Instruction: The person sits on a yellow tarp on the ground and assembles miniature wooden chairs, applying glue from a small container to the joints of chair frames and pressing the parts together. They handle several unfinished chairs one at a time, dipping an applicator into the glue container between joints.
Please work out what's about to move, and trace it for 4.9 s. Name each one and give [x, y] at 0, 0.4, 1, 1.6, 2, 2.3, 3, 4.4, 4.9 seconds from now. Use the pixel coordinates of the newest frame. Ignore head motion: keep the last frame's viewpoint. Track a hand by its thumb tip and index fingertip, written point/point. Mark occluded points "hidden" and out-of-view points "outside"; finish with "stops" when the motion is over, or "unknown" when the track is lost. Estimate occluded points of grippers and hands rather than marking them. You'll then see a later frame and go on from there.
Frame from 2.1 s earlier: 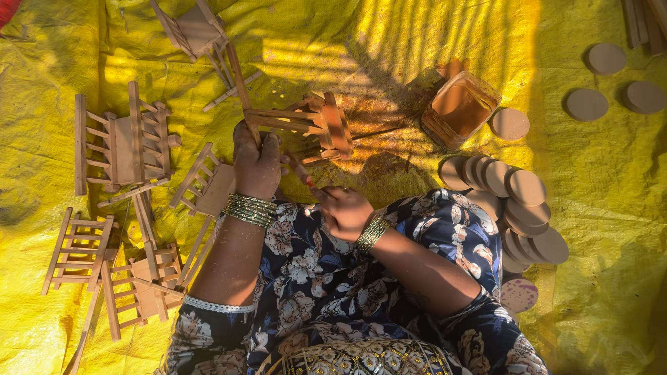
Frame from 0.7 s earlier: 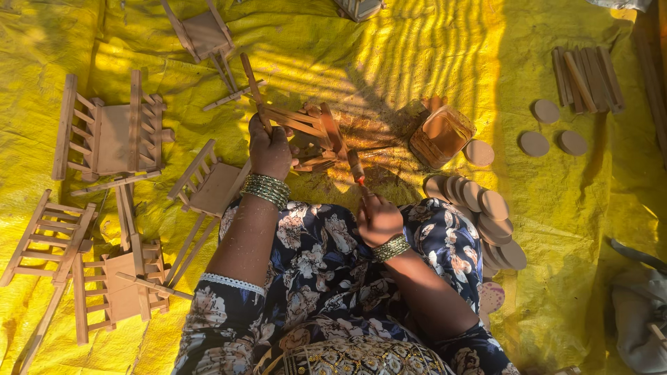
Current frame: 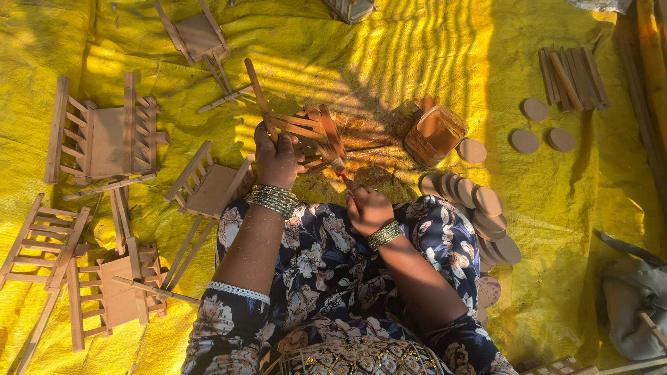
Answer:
orange-stained miniature wooden cart: [318, 135] [335, 141] [415, 144] [451, 119] [439, 99] [454, 117] [465, 126] [471, 140] [505, 140]
red-handled paintbrush: [345, 178] [349, 186] [445, 182] [465, 158] [449, 150] [500, 145] [500, 159] [518, 166] [551, 156]
left hand: [282, 134]/[273, 118] [277, 145]/[267, 136] [352, 167]/[343, 161] [394, 150]/[383, 143] [379, 129]/[366, 125] [395, 148]/[381, 149] [408, 166]/[391, 161] [410, 186]/[399, 183] [439, 147]/[428, 151]
right hand: [348, 196]/[350, 186] [367, 191]/[366, 197] [454, 204]/[451, 198] [468, 179]/[465, 169] [462, 170]/[452, 164] [498, 165]/[496, 152] [507, 176]/[501, 170] [524, 176]/[517, 167] [548, 171]/[546, 159]

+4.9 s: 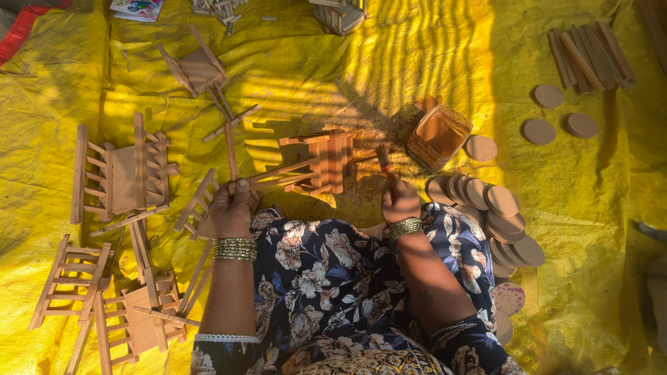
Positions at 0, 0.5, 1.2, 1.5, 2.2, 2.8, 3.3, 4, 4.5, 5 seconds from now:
orange-stained miniature wooden cart: [323, 162] [327, 161] [324, 169] [329, 181] [334, 179] [331, 179] [331, 182] [332, 183] [335, 178] [336, 178]
red-handled paintbrush: [387, 170] [381, 176] [376, 180] [375, 185] [369, 165] [348, 164] [341, 161] [346, 163] [350, 152] [355, 144]
left hand: [244, 180]/[247, 182] [279, 214]/[267, 197] [274, 210]/[268, 200] [283, 207]/[277, 189] [296, 203]/[285, 189] [274, 206]/[269, 197] [277, 213]/[269, 203] stops
right hand: [384, 185]/[384, 173] [406, 174]/[398, 175] [392, 192]/[385, 185] [395, 193]/[389, 187] [379, 166]/[377, 164] [362, 163]/[355, 161] [360, 162]/[354, 163] [365, 157]/[356, 157] [364, 152]/[358, 153] [369, 149]/[363, 149]

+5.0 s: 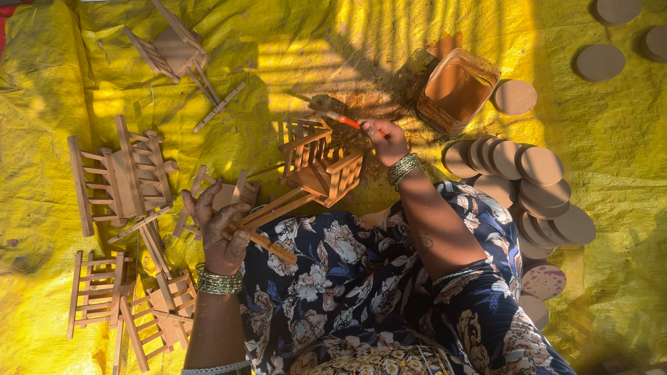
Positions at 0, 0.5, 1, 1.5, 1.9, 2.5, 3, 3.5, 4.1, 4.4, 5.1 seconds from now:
red-handled paintbrush: [344, 120] [333, 126] [343, 146] [333, 147] [325, 158] [335, 153] [364, 138] [319, 157] [324, 164] [356, 153] [334, 155]
left hand: [248, 229]/[248, 208] [255, 220]/[251, 200] [259, 222]/[254, 201] [251, 223]/[246, 201] [266, 225]/[259, 201] [268, 229]/[261, 203] [271, 228]/[262, 202] [269, 228]/[262, 201] [276, 226]/[268, 200] [265, 227]/[259, 200] [257, 231]/[252, 205]
right hand: [361, 124]/[354, 125] [366, 128]/[353, 128] [354, 138]/[348, 142] [356, 130]/[356, 142] [340, 137]/[339, 149] [339, 143]/[340, 148] [360, 129]/[367, 132] [340, 153]/[339, 151] [329, 176]/[332, 173] [349, 155]/[358, 153] [343, 146]/[340, 149]

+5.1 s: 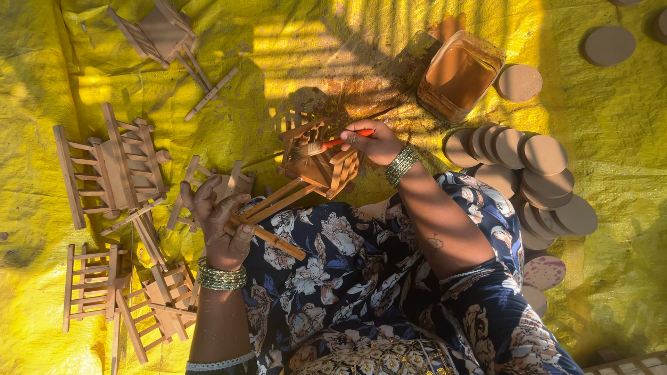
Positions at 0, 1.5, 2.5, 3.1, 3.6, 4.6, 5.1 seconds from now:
orange-stained miniature wooden cart: [316, 167] [300, 159] [291, 129] [297, 132] [314, 135] [315, 136] [307, 133]
red-handled paintbrush: [331, 144] [398, 118] [368, 121] [356, 137] [377, 117] [352, 132] [355, 136]
left hand: [254, 223]/[248, 196] [192, 196]/[195, 186] [227, 195]/[212, 176] [239, 202]/[221, 181] [258, 212]/[245, 187] [265, 213]/[253, 183] [240, 200]/[232, 181]
right hand: [341, 134]/[338, 137] [391, 120]/[388, 120] [384, 112]/[380, 111] [373, 129]/[366, 129] [378, 119]/[378, 114] [356, 128]/[355, 126] [362, 142]/[355, 136]

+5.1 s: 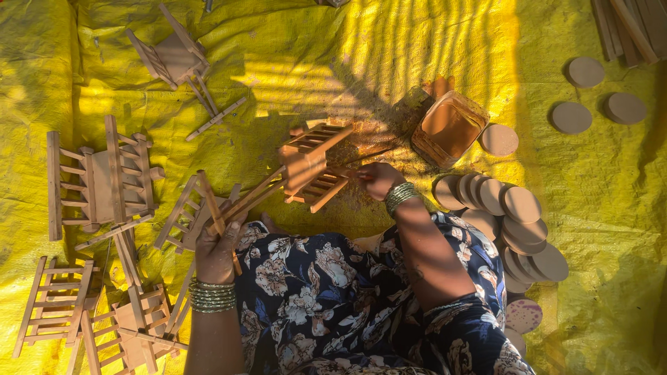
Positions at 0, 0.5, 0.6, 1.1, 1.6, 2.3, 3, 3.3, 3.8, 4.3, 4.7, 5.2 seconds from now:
orange-stained miniature wooden cart: [310, 167] [318, 170] [317, 173] [315, 174] [311, 174] [297, 170] [262, 145] [294, 170] [294, 173] [299, 177] [298, 176] [303, 178]
red-handled paintbrush: [352, 174] [354, 184] [357, 186] [355, 185] [353, 179] [343, 180] [374, 139] [366, 141] [353, 170] [351, 166] [343, 178] [334, 174]
left hand: [236, 226]/[229, 206] [229, 206]/[219, 191] [225, 204]/[218, 193] [221, 207]/[212, 203] [213, 207]/[207, 202] [192, 200]/[192, 205] [161, 205]/[179, 205] [179, 200]/[186, 205] [195, 196]/[198, 206] [196, 195]/[197, 205] [198, 198]/[200, 209] [202, 197]/[202, 203]
right hand: [358, 180]/[352, 174] [356, 187]/[347, 182] [371, 185]/[363, 182] [364, 186]/[354, 179] [368, 184]/[351, 175] [357, 189]/[344, 180] [377, 152]/[375, 138] [377, 152]/[373, 140] [359, 175]/[346, 167] [355, 175]/[343, 162] [349, 189]/[336, 171] [343, 191]/[331, 188]

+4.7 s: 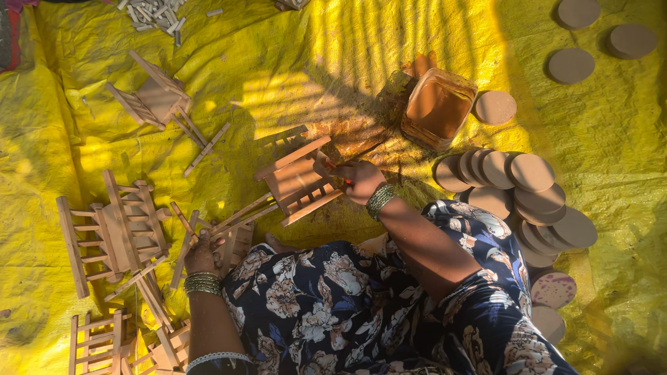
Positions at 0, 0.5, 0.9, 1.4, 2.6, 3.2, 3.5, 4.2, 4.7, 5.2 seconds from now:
orange-stained miniature wooden cart: [297, 183] [302, 185] [303, 184] [305, 186] [312, 178] [311, 179] [232, 225] [103, 290] [68, 265] [159, 197]
red-handled paintbrush: [340, 177] [331, 175] [347, 151] [350, 168] [368, 160] [377, 162] [389, 158] [385, 166] [386, 159] [570, 152]
left hand: [204, 226]/[209, 236] [207, 225]/[210, 230] [207, 227]/[211, 231] [208, 227]/[205, 223] [232, 210]/[230, 215] [254, 200]/[250, 201] [217, 287]/[211, 276] outside [120, 350]/[129, 336] [145, 246]/[158, 236]
right hand: [348, 187]/[331, 172] [343, 190]/[330, 189] [356, 176]/[346, 162] [354, 172]/[343, 166] [366, 173]/[358, 155] [373, 161]/[371, 157] [387, 151]/[383, 148] [379, 162]/[378, 161] [396, 151]/[393, 152] [595, 164]/[573, 155]

